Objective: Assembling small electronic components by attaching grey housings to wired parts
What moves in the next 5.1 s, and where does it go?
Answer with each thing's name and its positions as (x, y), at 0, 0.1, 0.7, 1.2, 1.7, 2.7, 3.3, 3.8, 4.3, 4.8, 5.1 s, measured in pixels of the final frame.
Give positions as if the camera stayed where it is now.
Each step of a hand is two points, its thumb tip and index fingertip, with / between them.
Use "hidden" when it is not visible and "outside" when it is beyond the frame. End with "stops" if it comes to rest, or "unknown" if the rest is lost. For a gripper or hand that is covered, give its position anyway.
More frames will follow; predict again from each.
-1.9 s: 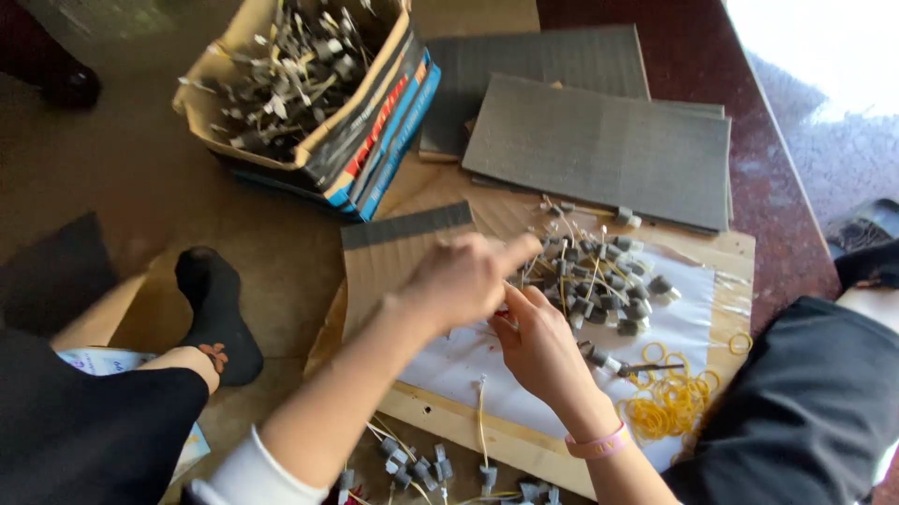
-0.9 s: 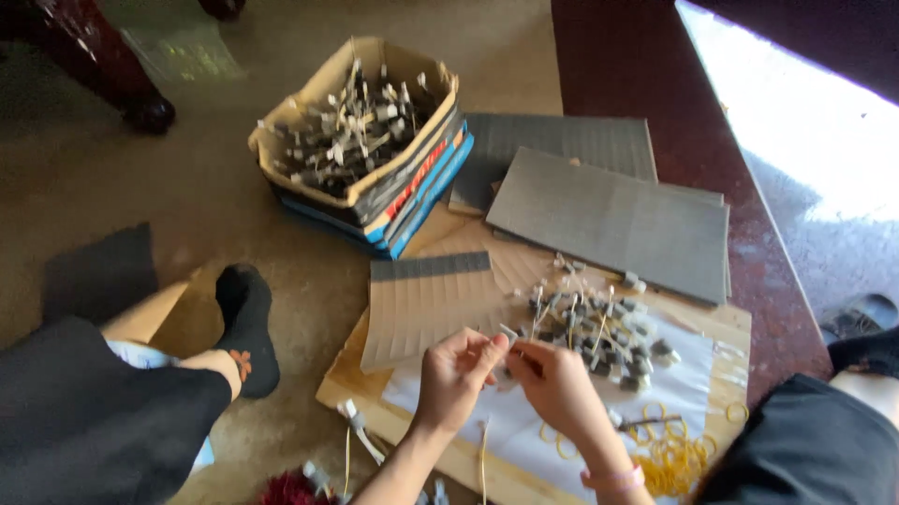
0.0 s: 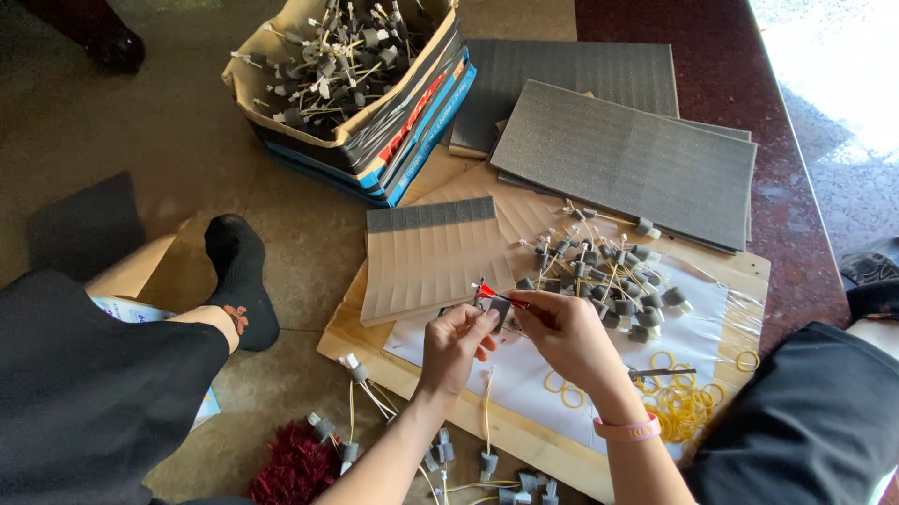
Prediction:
brown backing sheet with grey foam strips: (433, 258) (433, 258) (433, 258) (433, 258) (433, 258) (433, 258) (433, 258) (433, 258) (433, 258) (451, 241) (453, 240)
yellow wire with white connectors and grey foam: (511, 299) (511, 299) (515, 298) (525, 293) (530, 297) (544, 308) hidden hidden hidden hidden hidden
yellow wire with white connectors and grey foam: (487, 426) (487, 426) (487, 426) (487, 426) (487, 426) (487, 426) (482, 413) (508, 293) stops
small grey adhesive foam strip: (496, 311) (495, 312) (500, 309) (512, 289) (521, 289) (536, 306) hidden hidden hidden hidden hidden
small grey adhesive foam strip: (486, 208) (486, 208) (486, 208) (486, 208) (486, 208) (486, 208) (486, 208) (486, 208) (486, 208) (487, 189) (488, 181)
left hand: (495, 313)/(496, 328) (494, 314)/(495, 329) (513, 330)/(495, 368) (478, 255)/(514, 278) (515, 290)/(510, 276) (535, 318)/(557, 289) (491, 357)/(490, 355) (490, 271)/(486, 271) (471, 253)/(471, 263) (487, 202)/(482, 187) (485, 200)/(485, 190)
right hand: (521, 319)/(512, 300) (521, 320)/(514, 301) (522, 310)/(511, 298) (535, 306)/(525, 304) (543, 300)/(534, 299) (548, 311)/(544, 324) (601, 283)/(607, 252) (517, 301)/(502, 272) (510, 301)/(512, 270) (513, 296)/(506, 273) (511, 293)/(504, 269)

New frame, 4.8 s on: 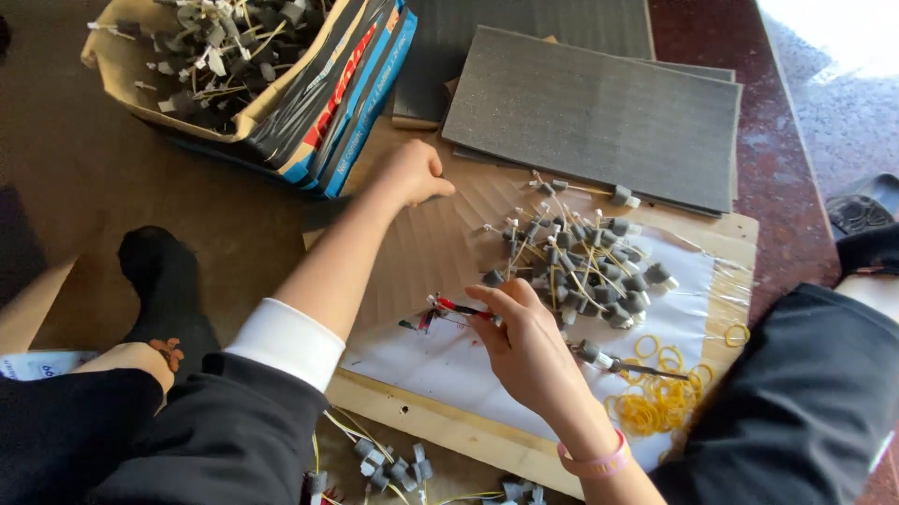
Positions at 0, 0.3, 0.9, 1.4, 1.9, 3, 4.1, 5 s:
brown backing sheet with grey foam strips: (400, 257) (404, 253) (401, 256) (378, 287) stops
yellow wire with white connectors and grey foam: (475, 313) (473, 306) (473, 306) (480, 313) (487, 320) (482, 315) (503, 338) (521, 350)
small grey adhesive foam strip: (438, 189) (438, 178) (404, 141) (516, 316) (461, 336) (468, 342) (487, 366) (507, 389)
left hand: (443, 196)/(437, 178) (441, 193)/(440, 181) (392, 152)/(390, 122) (507, 320)/(541, 270) (463, 314)/(456, 337) (474, 317)/(462, 348) (495, 350)/(477, 306) (459, 328)/(480, 339)
right hand: (476, 319)/(467, 290) (473, 316)/(464, 288) (472, 314)/(463, 286) (488, 328)/(485, 310) (484, 333)/(481, 287) (491, 341)/(478, 313) (513, 350)/(506, 348) (534, 349)/(524, 360)

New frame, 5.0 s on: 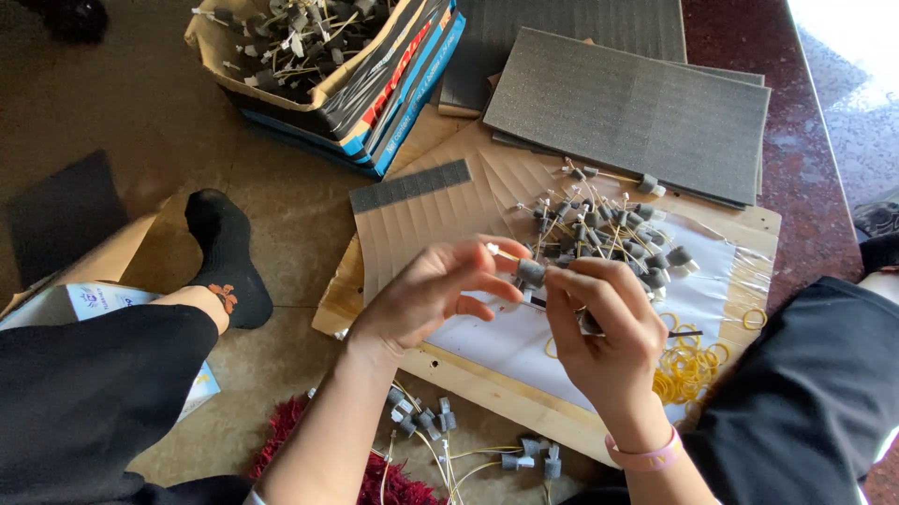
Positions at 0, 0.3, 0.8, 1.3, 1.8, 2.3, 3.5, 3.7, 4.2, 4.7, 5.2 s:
yellow wire with white connectors and grey foam: (544, 278) (543, 279) (533, 277) (545, 292) (548, 308) (555, 302) hidden hidden hidden hidden hidden
yellow wire with white connectors and grey foam: (551, 476) (551, 476) (551, 476) (551, 476) (551, 476) (551, 476) (560, 464) (565, 478) (529, 371) (519, 344) (507, 310)
small grey adhesive foam strip: (531, 272) (529, 273) (517, 269) (532, 286) (532, 302) hidden hidden hidden hidden hidden hidden
left hand: (490, 252)/(507, 273) (523, 291)/(525, 279) (481, 225)/(520, 245) (523, 305)/(547, 265) (531, 316)/(565, 285) (529, 304)/(554, 257) (581, 480)/(528, 463) (539, 476)/(536, 471) (498, 361)/(502, 358) (456, 324)/(453, 322) (443, 301)/(442, 295)
right hand: (555, 274)/(546, 280) (559, 274)/(551, 277) (547, 279)/(533, 287) (545, 291)/(548, 300) (542, 310)/(547, 329) (547, 310)/(546, 307) (553, 276)/(541, 254) (553, 281)/(542, 260) (559, 287)/(547, 265) (490, 323)/(486, 328) (494, 327)/(491, 323)

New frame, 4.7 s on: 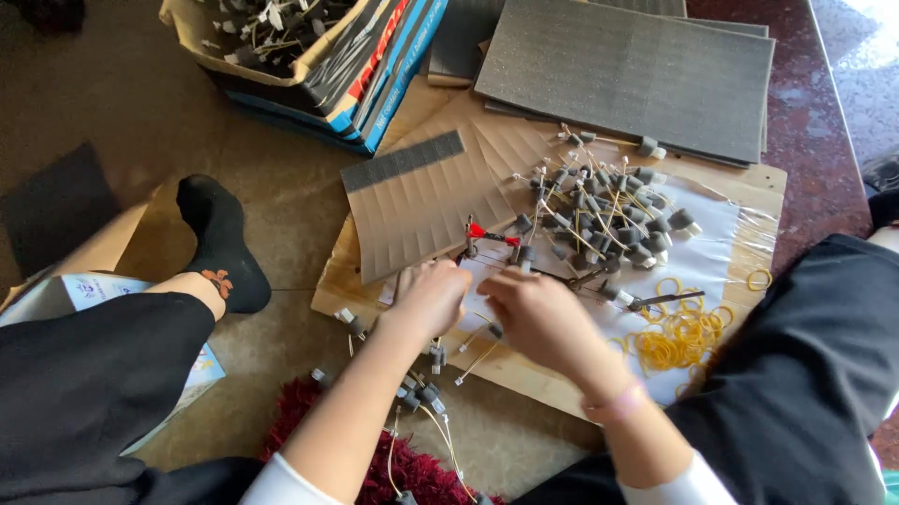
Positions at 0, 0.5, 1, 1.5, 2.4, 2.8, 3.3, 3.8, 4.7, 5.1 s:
yellow wire with white connectors and grey foam: (521, 323) (506, 288) (485, 240) (499, 228) (493, 212) (497, 222) (501, 235) (505, 248) (509, 232) (514, 238)
small grey adhesive foam strip: (454, 142) (454, 142) (454, 142) (454, 142) (439, 107) (472, 139) (551, 217) (495, 257) (497, 242) (500, 234)
left hand: (457, 304)/(455, 302) (443, 280)/(441, 275) (463, 209)/(459, 219) (452, 192)/(452, 192) (422, 108)/(424, 62) (519, 163)/(576, 119) (556, 236)/(545, 246) (492, 252)/(489, 274) (507, 270)/(502, 306) (461, 193)/(497, 226)
right hand: (491, 300)/(487, 306) (495, 304)/(492, 300) (506, 259)/(504, 255) (514, 251)/(503, 225) (508, 244)/(497, 223) (516, 250)/(519, 223) (527, 268)/(537, 173) (519, 258)/(504, 241) (526, 238)/(517, 234) (518, 250)/(512, 251)

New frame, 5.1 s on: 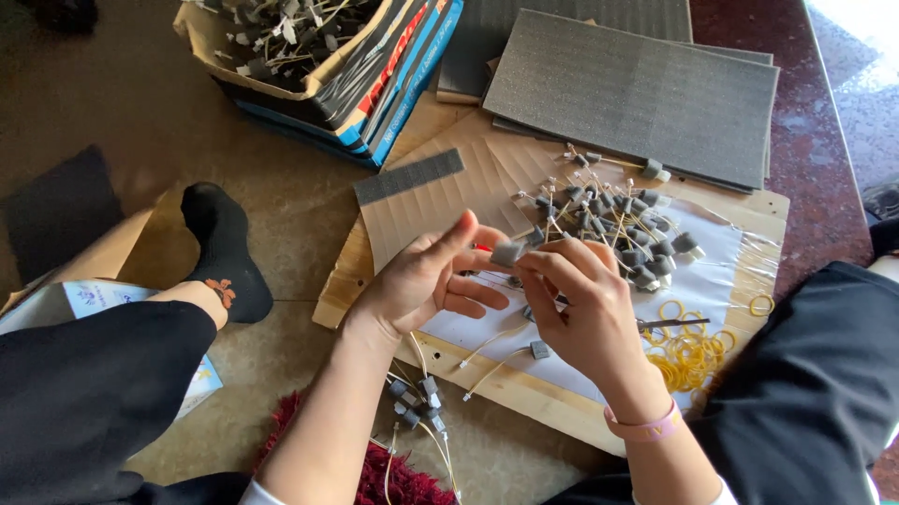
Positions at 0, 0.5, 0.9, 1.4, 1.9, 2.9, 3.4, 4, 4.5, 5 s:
brown backing sheet with grey foam strips: (419, 210) (419, 210) (419, 210) (419, 210) (419, 210) (419, 210) (419, 210) (450, 211) (456, 210) (460, 199)
yellow wire with white connectors and grey foam: (520, 260) (519, 264) (531, 265) (546, 286) (557, 303) hidden hidden hidden hidden hidden
yellow wire with white connectors and grey foam: (496, 337) (496, 337) (496, 337) (496, 337) (499, 313) (506, 255) (505, 250) (502, 251) (502, 253) hidden
small grey adhesive foam strip: (454, 160) (454, 160) (454, 160) (454, 160) (454, 160) (454, 160) (454, 160) (454, 149) (430, 122) (539, 235)
left hand: (466, 210)/(501, 242) (491, 254)/(508, 236) (498, 217)/(516, 223) (533, 268)/(558, 267) (469, 334)/(463, 335) (468, 246)/(472, 245) (476, 236)/(477, 238) (461, 162)/(443, 149) (413, 117)/(408, 109) (550, 246)/(559, 219)
right hand: (522, 268)/(517, 270) (535, 264)/(522, 269) (538, 265)/(531, 273) (555, 277)/(543, 280) (537, 302)/(536, 304) (511, 264)/(492, 250) (515, 258)/(511, 234) (502, 259)/(501, 234) (500, 260)/(504, 234) (510, 270)/(515, 236)

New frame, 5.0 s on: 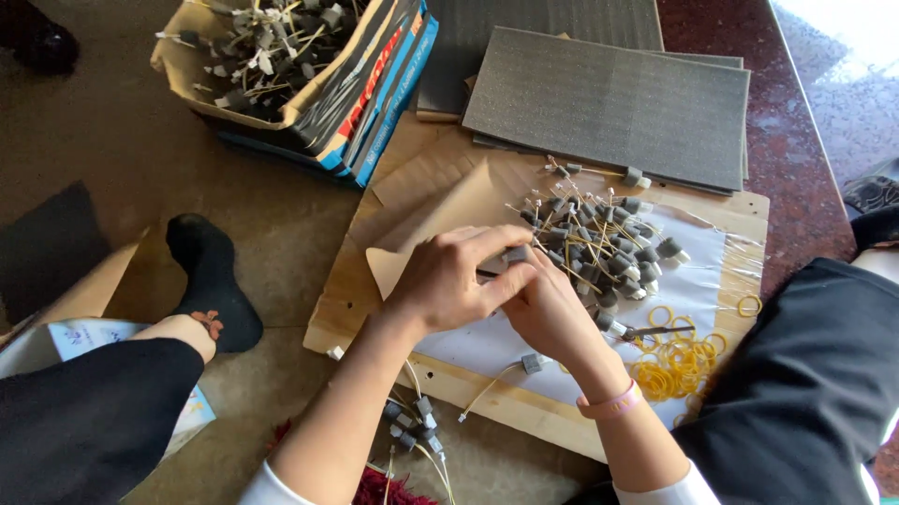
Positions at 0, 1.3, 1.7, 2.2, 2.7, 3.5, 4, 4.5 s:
yellow wire with white connectors and grey foam: hidden (496, 279) (497, 279) (496, 278) (498, 281) (507, 290) (505, 289) (521, 290)
small grey adhesive foam strip: (515, 255) (481, 289) (483, 290) (482, 289) (486, 290) (492, 295) (488, 280) (510, 287)
left hand: (527, 265)/(535, 238) (480, 289)/(472, 300) (479, 290)/(472, 297) (476, 284)/(469, 292) (486, 294)/(470, 323) (497, 289)/(507, 254) (471, 253)/(480, 238) (518, 303)/(525, 256)
right hand: (493, 287)/(497, 253) (509, 294)/(511, 213) (510, 294)/(512, 213) (511, 293)/(511, 213) (510, 290)/(503, 286) (514, 290)/(510, 297) (518, 291)/(506, 295) (530, 301)/(523, 307)

